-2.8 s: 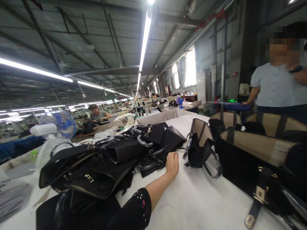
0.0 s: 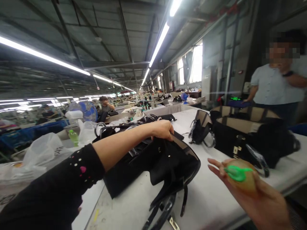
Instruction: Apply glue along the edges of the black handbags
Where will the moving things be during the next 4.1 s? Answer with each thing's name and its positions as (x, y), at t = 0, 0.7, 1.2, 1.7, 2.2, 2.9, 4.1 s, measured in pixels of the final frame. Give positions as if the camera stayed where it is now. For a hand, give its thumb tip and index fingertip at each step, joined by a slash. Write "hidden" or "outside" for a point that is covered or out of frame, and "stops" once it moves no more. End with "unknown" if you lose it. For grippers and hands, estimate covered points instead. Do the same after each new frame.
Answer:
black handbag with beige lining: (175, 165) (172, 169) (183, 166) (184, 171) (173, 164) (182, 165) (168, 149)
glue bottle with green nozzle: (241, 180) (194, 176) (207, 152) (189, 151) (203, 170) (196, 155) (271, 204)
left hand: (172, 140)/(173, 140) (191, 143)/(187, 141) (186, 146)/(182, 137) (188, 169)/(189, 155) (165, 154)/(163, 156) (171, 147)/(171, 141) (153, 129)/(148, 132)
right hand: (250, 172)/(227, 167) (199, 174)/(189, 168) (212, 146)/(211, 143) (191, 144)/(186, 142) (206, 162)/(194, 158) (201, 148)/(193, 145) (284, 195)/(253, 180)

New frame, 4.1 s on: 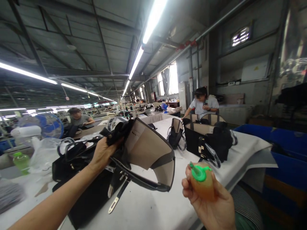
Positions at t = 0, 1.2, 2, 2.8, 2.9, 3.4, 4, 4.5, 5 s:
black handbag with beige lining: (139, 157) (145, 217) stops
glue bottle with green nozzle: (203, 183) (202, 189) (198, 184) (199, 186) (199, 187) (200, 190) (199, 189) (200, 195) (201, 201)
left hand: (124, 139)/(119, 143) (165, 184)/(164, 184) stops
right hand: (209, 173)/(195, 168) (198, 189)/(201, 186) (195, 184)/(197, 182) (196, 187)/(197, 183) (196, 188)/(197, 184) (197, 191)/(198, 187) (196, 190)/(197, 188) (198, 196)/(198, 194) (200, 203)/(199, 199)

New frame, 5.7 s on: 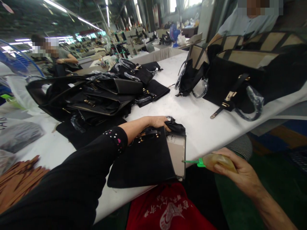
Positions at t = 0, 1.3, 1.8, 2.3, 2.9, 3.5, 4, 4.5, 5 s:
black handbag with beige lining: (149, 157) (146, 147) (151, 149) (152, 150) (149, 148) (165, 129) (164, 132) (163, 129) (165, 130)
glue bottle with green nozzle: (218, 164) (215, 163) (212, 149) (210, 151) (216, 152) (215, 142) (209, 143) (206, 140) (206, 139)
left hand: (169, 133)/(169, 131) (165, 120)/(163, 119) (162, 120)/(163, 118) (163, 119)/(164, 116) (154, 120)/(156, 115) (168, 107)/(172, 107) (168, 110)/(171, 111) (166, 106)/(168, 106) (171, 107)/(171, 108)
right hand: (214, 164)/(212, 157) (211, 162)/(209, 156) (209, 150)/(210, 143) (207, 152)/(207, 145) (211, 153)/(212, 145) (211, 142)/(215, 137) (205, 143)/(207, 138) (203, 140)/(204, 135) (202, 139)/(204, 136)

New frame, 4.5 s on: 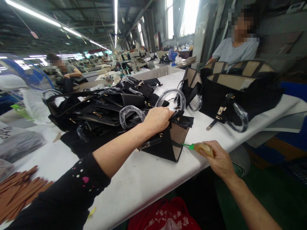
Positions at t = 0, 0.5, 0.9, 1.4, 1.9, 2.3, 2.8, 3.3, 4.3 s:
glue bottle with green nozzle: (203, 149) (203, 149) (199, 150) (203, 148) (204, 150) (204, 155) (205, 150) (203, 153) (204, 157)
left hand: (167, 119)/(169, 119) (171, 119)/(171, 120) (171, 128)/(170, 128) (170, 124)/(168, 126) (170, 125)/(168, 126) (169, 125)/(167, 126) (168, 126)/(166, 127) (169, 127)/(166, 128) (164, 133)/(162, 135)
right hand: (201, 150)/(201, 145) (200, 149)/(201, 146) (200, 152)/(196, 145) (201, 148)/(202, 144) (202, 149)/(203, 147) (201, 154)/(202, 151) (202, 150)/(204, 147) (202, 153)/(204, 149) (201, 157)/(202, 154)

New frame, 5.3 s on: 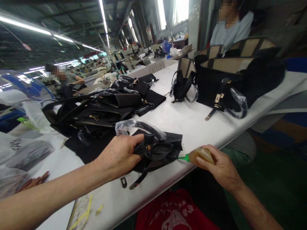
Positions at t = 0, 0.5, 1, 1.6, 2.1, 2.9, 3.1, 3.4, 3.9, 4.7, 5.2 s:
glue bottle with green nozzle: (201, 157) (202, 156) (202, 161) (201, 161) (208, 155) (199, 163) (204, 159) (199, 160) (202, 169) (199, 164) (198, 171)
left hand: (141, 152)/(146, 151) (141, 158)/(147, 156) (142, 165)/(148, 160) (141, 167)/(145, 163) (143, 165)/(143, 161) (145, 166)/(145, 165) (143, 167)/(143, 166) (144, 166)/(144, 163) (142, 164)/(147, 159) (144, 166)/(150, 161) (145, 165)/(148, 166)
right hand: (198, 156)/(198, 153) (198, 156)/(199, 152) (199, 160)/(199, 156) (198, 159)/(198, 157) (204, 156)/(204, 152) (195, 162)/(196, 159) (201, 158)/(202, 154) (196, 159)/(197, 154) (198, 165)/(198, 160) (195, 165)/(195, 160) (194, 171)/(193, 164)

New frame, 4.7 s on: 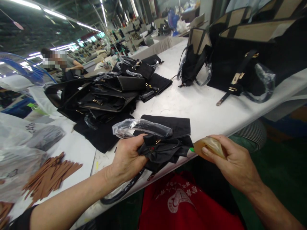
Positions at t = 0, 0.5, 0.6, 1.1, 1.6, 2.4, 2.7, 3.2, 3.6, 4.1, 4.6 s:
black handbag with beige lining: (162, 142) (164, 141) (165, 141) (165, 143) (165, 142) (165, 142) (166, 142) (166, 142) (166, 142) (152, 131) (135, 130)
glue bottle with green nozzle: (209, 149) (209, 156) (211, 162) (210, 168) (210, 159) (206, 170) (206, 174) (205, 172) (205, 171) (233, 152) (258, 113)
left hand: (151, 149)/(156, 145) (152, 148)/(155, 149) (153, 149)/(156, 148) (152, 150)/(158, 148) (153, 150)/(158, 148) (152, 151)/(157, 150) (152, 151)/(157, 150) (152, 151)/(157, 149) (152, 152)/(158, 151) (142, 126)/(144, 121) (138, 113)/(133, 120)
right hand: (205, 150)/(205, 145) (205, 156)/(204, 148) (206, 159)/(203, 150) (202, 165)/(199, 153) (204, 159)/(203, 150) (198, 169)/(196, 156) (199, 171)/(197, 158) unknown

